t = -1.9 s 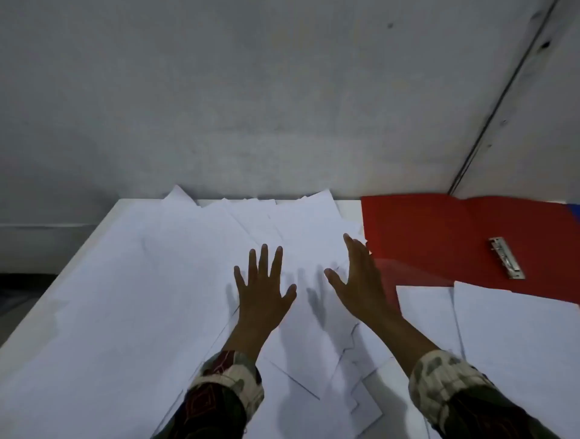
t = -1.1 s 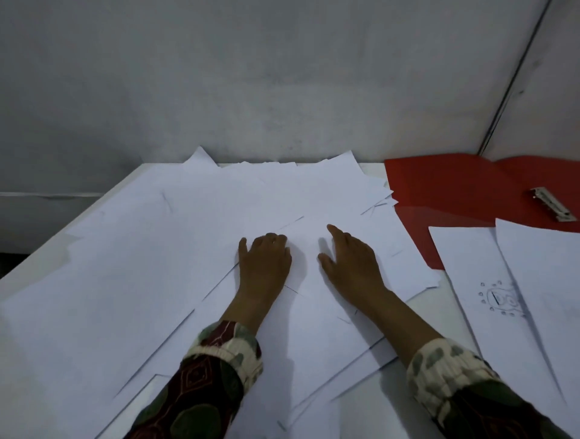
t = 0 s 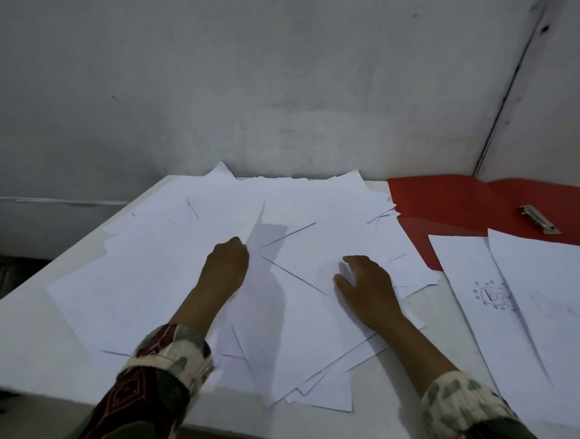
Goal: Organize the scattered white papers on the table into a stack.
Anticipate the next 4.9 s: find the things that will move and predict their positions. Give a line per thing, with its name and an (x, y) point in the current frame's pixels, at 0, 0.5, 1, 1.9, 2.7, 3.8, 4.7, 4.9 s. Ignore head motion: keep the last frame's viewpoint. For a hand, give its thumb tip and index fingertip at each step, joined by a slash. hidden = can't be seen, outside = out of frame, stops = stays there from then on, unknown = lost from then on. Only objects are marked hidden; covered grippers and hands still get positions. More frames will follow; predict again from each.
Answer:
stack of white papers: hidden hidden hidden hidden hidden (357, 275) (377, 276) (376, 275)
white paper sheet: (237, 231) (343, 260) (340, 272) (350, 269) (347, 269) hidden hidden hidden
white paper sheet: hidden (252, 214) (252, 214) (257, 214) (235, 201) hidden hidden hidden
white paper sheet: hidden hidden hidden hidden (283, 227) (279, 224) (221, 256) (243, 261)
left hand: (239, 244)/(236, 259) (334, 247)/(341, 259) (261, 244)/(252, 236) (248, 238)/(204, 238) (204, 243)/(202, 249) (285, 241)/(240, 234) (172, 249)/(161, 247) (193, 248)/(186, 246)
right hand: (338, 271)/(343, 255) (361, 243)/(357, 239) (381, 257)/(392, 236) (392, 255)/(408, 238) (388, 256)/(402, 238) (399, 263)/(411, 235) (420, 261)/(411, 253) (400, 258)/(394, 253)

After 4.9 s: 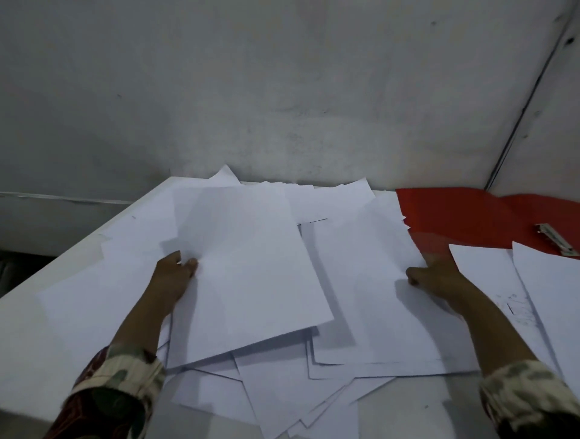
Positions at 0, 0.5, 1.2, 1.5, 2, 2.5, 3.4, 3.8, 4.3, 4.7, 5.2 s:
stack of white papers: (385, 294) (338, 305) (343, 287) (345, 282) (357, 296) (341, 299) (324, 313) (335, 285) (372, 279) (363, 310) (340, 318)
white paper sheet: (245, 272) (320, 302) hidden hidden hidden hidden hidden hidden hidden hidden hidden
white paper sheet: (246, 212) (246, 212) (252, 206) (255, 206) (329, 250) (325, 283) hidden hidden hidden hidden hidden
white paper sheet: hidden hidden hidden hidden hidden (239, 278) (234, 287) (239, 301) (209, 304) (288, 315) (335, 318)
left hand: (193, 257)/(186, 255) (264, 265)/(257, 262) (248, 246)/(245, 235) (238, 238)/(235, 238) (303, 256)/(306, 221) (370, 306)/(367, 288) (231, 287)/(200, 268) (209, 268)/(203, 261) (144, 252)/(140, 244) (231, 266)/(228, 259) (279, 262)/(262, 249)
right hand: (411, 278)/(405, 272) (359, 261)/(375, 259) (393, 276)/(393, 267) (392, 276)/(398, 267) (381, 274)/(383, 266) (374, 254)/(387, 260) (371, 277)/(371, 276) (390, 269)/(388, 271) (425, 267)/(426, 263) (390, 269)/(385, 275) (375, 277)/(378, 268)

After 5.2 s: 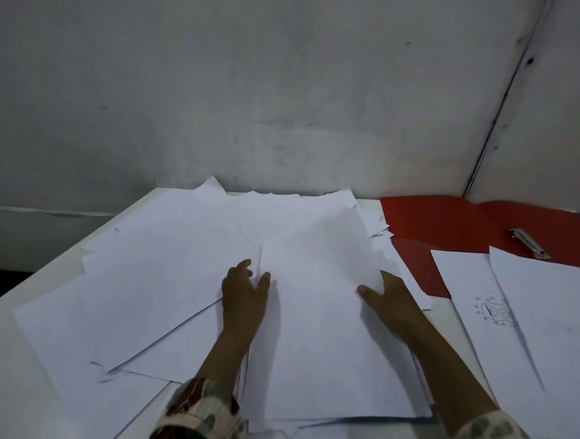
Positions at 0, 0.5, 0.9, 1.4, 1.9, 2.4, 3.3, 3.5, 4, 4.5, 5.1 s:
stack of white papers: (326, 326) (354, 292) (356, 291) (363, 290) (352, 295) (334, 321) (327, 302) (326, 301) (320, 314) (333, 339) (317, 325)
white paper sheet: (163, 285) (163, 285) (180, 277) (174, 283) (202, 257) (290, 253) hidden hidden hidden hidden hidden
white paper sheet: hidden hidden hidden hidden (123, 305) (123, 305) (123, 305) (131, 313) (242, 271) (348, 302) (336, 317)
left hand: (265, 271)/(248, 259) (263, 272)/(268, 275) (270, 267)/(276, 265) (258, 262)/(251, 266) (213, 251)/(212, 250) (277, 277)/(281, 275) (214, 313)/(210, 318) (208, 313)/(192, 304) (241, 266)/(254, 257) (343, 290)/(347, 270) (269, 286)/(249, 296)
right hand: (360, 284)/(363, 275) (400, 279)/(413, 266) (403, 279)/(414, 268) (405, 279)/(417, 267) (397, 280)/(407, 267) (372, 280)/(376, 273) (374, 287)/(376, 276) (372, 289)/(375, 276) (368, 293)/(362, 286) (369, 279)/(361, 275) (340, 288)/(364, 260)

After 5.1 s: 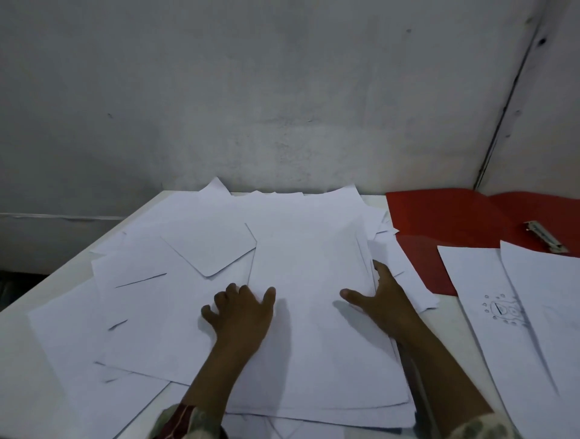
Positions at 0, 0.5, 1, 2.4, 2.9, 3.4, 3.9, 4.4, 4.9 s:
stack of white papers: (317, 326) (306, 314) (284, 310) (267, 319) (269, 326) (288, 298) (333, 294) (345, 297) (349, 305)
white paper sheet: hidden (331, 233) (331, 233) (271, 268) (249, 297) hidden hidden hidden hidden
white paper sheet: (208, 240) (208, 240) (208, 240) (208, 240) (208, 240) (208, 240) (222, 233) (259, 232) (305, 290)
left hand: (268, 287)/(249, 297) (248, 266)/(249, 271) (230, 277)/(223, 265) (203, 275)/(203, 266) (222, 279)/(215, 270) (229, 272)/(237, 262) (226, 272)/(225, 264) (246, 255)/(251, 235) (376, 317)/(378, 294)
right hand: (339, 288)/(365, 258) (332, 268)/(334, 257) (350, 250)/(376, 238) (345, 266)/(352, 249) (319, 283)/(319, 277) (324, 278)/(327, 271) (368, 271)/(373, 262) (380, 272)/(388, 264) (385, 249)/(382, 262)

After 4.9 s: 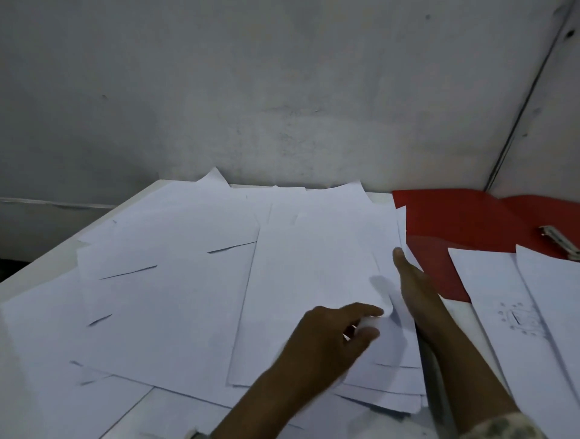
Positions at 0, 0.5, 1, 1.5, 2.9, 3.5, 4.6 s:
stack of white papers: (353, 308) (336, 302) (342, 299) (341, 298) (348, 300) (341, 325) (333, 303)
white paper sheet: (308, 290) (325, 294) hidden hidden hidden hidden hidden
white paper sheet: (181, 330) (181, 330) (181, 330) (184, 353) (178, 341) (307, 330) hidden
white paper sheet: (177, 235) (177, 235) (177, 235) (177, 235) (177, 235) (177, 235) (204, 223)
left hand: (388, 323)/(389, 297) (389, 358)/(398, 338) (188, 302)/(140, 290) (176, 314)/(114, 315) (136, 240)/(135, 258) (236, 249)/(237, 255) (180, 266)/(184, 260)
right hand: (396, 249)/(390, 262) (365, 287)/(376, 275) (380, 278)/(383, 268) (377, 279)/(383, 270) (362, 262)/(364, 259) (343, 256)/(345, 278) (369, 273)/(369, 272)

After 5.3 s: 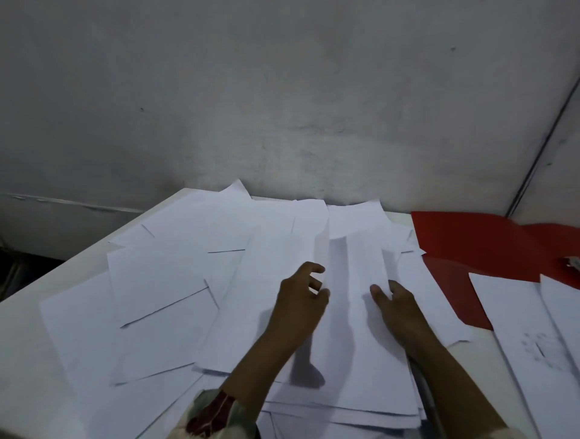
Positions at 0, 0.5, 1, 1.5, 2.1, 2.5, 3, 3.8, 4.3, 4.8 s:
stack of white papers: (344, 335) (329, 329) (319, 320) (280, 317) (271, 307) (267, 316) (276, 329) (263, 299) (260, 304) (267, 313)
white paper sheet: (267, 290) (322, 311) hidden hidden hidden hidden hidden hidden hidden hidden
white paper sheet: hidden (389, 250) (389, 250) (389, 250) (394, 229) (371, 247) (275, 302) hidden hidden hidden
white paper sheet: hidden hidden hidden hidden hidden hidden (360, 269) (361, 297) (391, 271) (417, 248)
left hand: (326, 284)/(325, 266) (329, 282)/(336, 278) (275, 282)/(265, 277) (228, 285)/(220, 270) (218, 283)/(208, 270) (216, 283)/(211, 275) (220, 270)/(217, 275) (210, 276)/(203, 261) (205, 279)/(199, 264) (217, 285)/(212, 270)
right hand: (374, 280)/(376, 278) (369, 294)/(369, 282) (351, 287)/(361, 272) (368, 285)/(408, 274) (436, 278)/(443, 278) (417, 278)/(423, 271) (337, 292)/(342, 277) (388, 284)/(386, 290) (466, 284)/(459, 284) (477, 291)/(457, 288)

